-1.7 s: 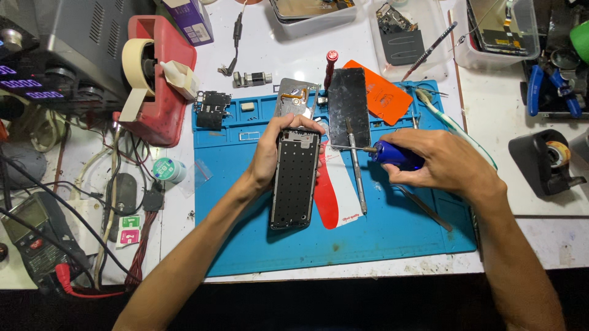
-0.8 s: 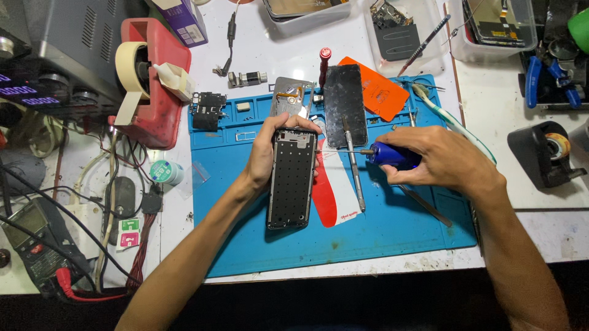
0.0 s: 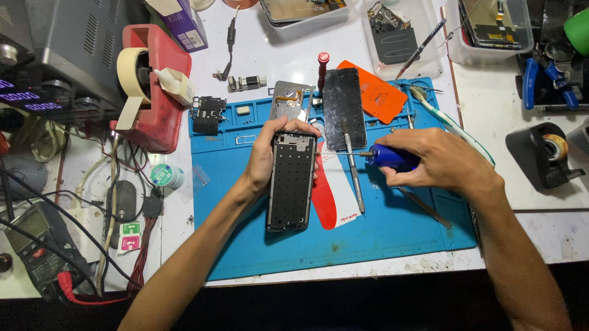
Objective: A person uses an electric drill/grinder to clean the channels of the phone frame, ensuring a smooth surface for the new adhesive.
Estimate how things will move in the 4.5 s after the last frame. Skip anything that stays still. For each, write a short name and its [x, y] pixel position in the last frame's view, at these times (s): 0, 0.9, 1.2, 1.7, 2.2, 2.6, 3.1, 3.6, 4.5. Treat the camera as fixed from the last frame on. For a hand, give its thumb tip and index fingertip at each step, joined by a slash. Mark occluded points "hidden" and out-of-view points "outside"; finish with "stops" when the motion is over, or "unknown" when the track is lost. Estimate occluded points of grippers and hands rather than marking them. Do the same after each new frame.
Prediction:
black phone frame: [292, 181] [290, 181] [291, 181] [291, 181] [291, 180] [291, 180] [293, 179] [300, 193] [299, 196]
left hand: [284, 117]/[316, 136] [285, 117]/[316, 136] [286, 117]/[317, 135] [286, 118]/[317, 137] [284, 116]/[315, 133] [285, 116]/[316, 135] [291, 123]/[312, 128] [312, 145]/[320, 134] [321, 158]/[314, 157]
right hand: [383, 179]/[376, 143] [382, 177]/[375, 145] [383, 179]/[376, 145] [383, 179]/[376, 145] [382, 181]/[373, 149] [381, 183]/[373, 148] [384, 173]/[377, 147] [383, 167]/[381, 137] [373, 165]/[373, 133]

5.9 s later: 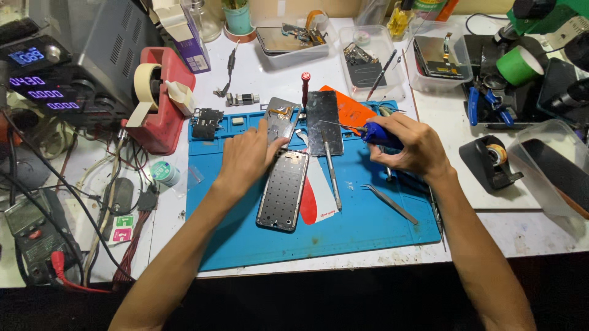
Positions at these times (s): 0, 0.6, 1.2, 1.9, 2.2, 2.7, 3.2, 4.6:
black phone frame: [283, 190] [284, 191] [289, 175] [275, 168] [275, 168] [276, 169] [277, 168] [287, 183]
blue electric grinder: [382, 136] [378, 139] [374, 138] [357, 157] [360, 153] [358, 162] [358, 166] [369, 144]
left hand: [288, 140]/[263, 135] [304, 183]/[278, 146] [308, 162]/[300, 135] [255, 123]/[288, 124] [257, 123]/[292, 126] [256, 128]/[290, 125] [259, 125]/[292, 123] [274, 144]/[314, 139]
right hand: [371, 146]/[369, 123] [365, 151]/[363, 127] [362, 150]/[362, 126] [346, 166]/[344, 145] [349, 162]/[347, 142] [345, 173]/[343, 152] [346, 178]/[343, 156] [350, 159]/[352, 144]

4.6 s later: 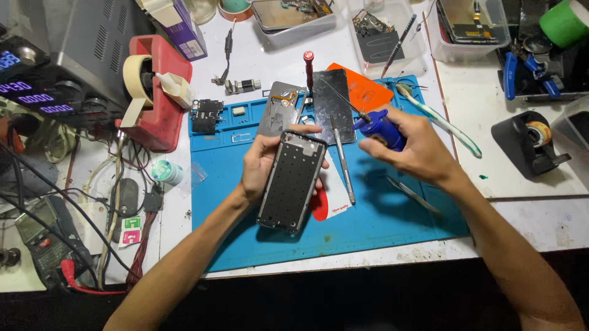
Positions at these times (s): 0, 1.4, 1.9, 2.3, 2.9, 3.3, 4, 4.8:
black phone frame: [292, 181] [315, 139] [287, 145] [272, 142] [277, 146] [279, 146] [274, 141] [271, 141]
blue electric grinder: [384, 131] [388, 147] [367, 166] [362, 154] [369, 158] [369, 155] [367, 165] [366, 159]
left hand: [276, 137]/[321, 129] [306, 177]/[324, 151] [308, 156]/[312, 120] [256, 116]/[301, 116] [252, 116]/[303, 127] [255, 121]/[304, 130] [247, 115]/[299, 122] [237, 107]/[295, 111]
right hand: [363, 149]/[364, 132] [360, 133]/[365, 128] [337, 166]/[341, 154] [350, 166]/[342, 155] [356, 169]/[351, 143] [355, 166]/[351, 139] [354, 176]/[349, 151] [353, 171]/[347, 144]

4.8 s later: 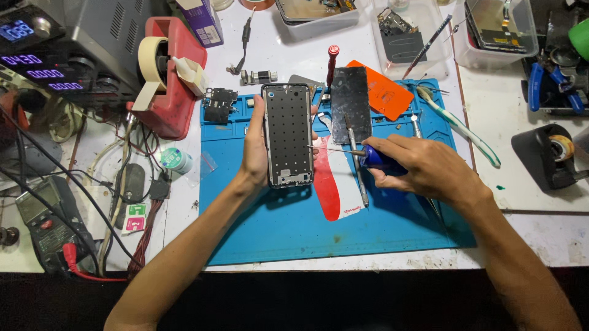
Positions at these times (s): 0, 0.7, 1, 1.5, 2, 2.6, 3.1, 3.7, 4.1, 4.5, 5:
black phone frame: [288, 135] [287, 135] [296, 141] [294, 143] [297, 147] [284, 142] [296, 159] [297, 158] [297, 159] [298, 157] [293, 164]
blue electric grinder: [383, 160] [393, 149] [442, 115] [436, 117] [444, 114] [450, 122] stops
silver craft knife: [357, 164] [357, 164] [357, 164] [357, 164] [357, 164] [361, 167] [351, 231] [347, 254] [348, 254] [347, 252] [342, 253]
left hand: [256, 97]/[315, 105] [256, 97]/[315, 109] [267, 105]/[321, 110] [287, 121]/[310, 103] [298, 139]/[315, 120] [305, 151]/[287, 116] [321, 162]/[301, 136] [322, 160]/[300, 134] [322, 161]/[300, 137] [321, 159]/[300, 135] [317, 167]/[311, 157]
right hand: [370, 172]/[365, 143] [383, 168]/[381, 128] [421, 132]/[442, 93] [416, 125]/[438, 99] [430, 109]/[446, 98] [369, 171]/[353, 165] [343, 215]/[352, 188] [340, 216]/[346, 206] [342, 216]/[346, 207] [340, 211]/[343, 206] [339, 211]/[336, 208]

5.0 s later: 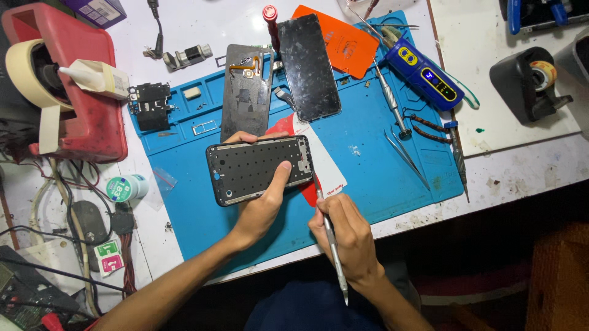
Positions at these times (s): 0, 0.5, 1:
left hand: [288, 166]/[279, 154] [286, 161]/[257, 145] [290, 167]/[273, 155]
right hand: [321, 209]/[318, 208] [321, 205]/[319, 205] [321, 196]/[321, 200]

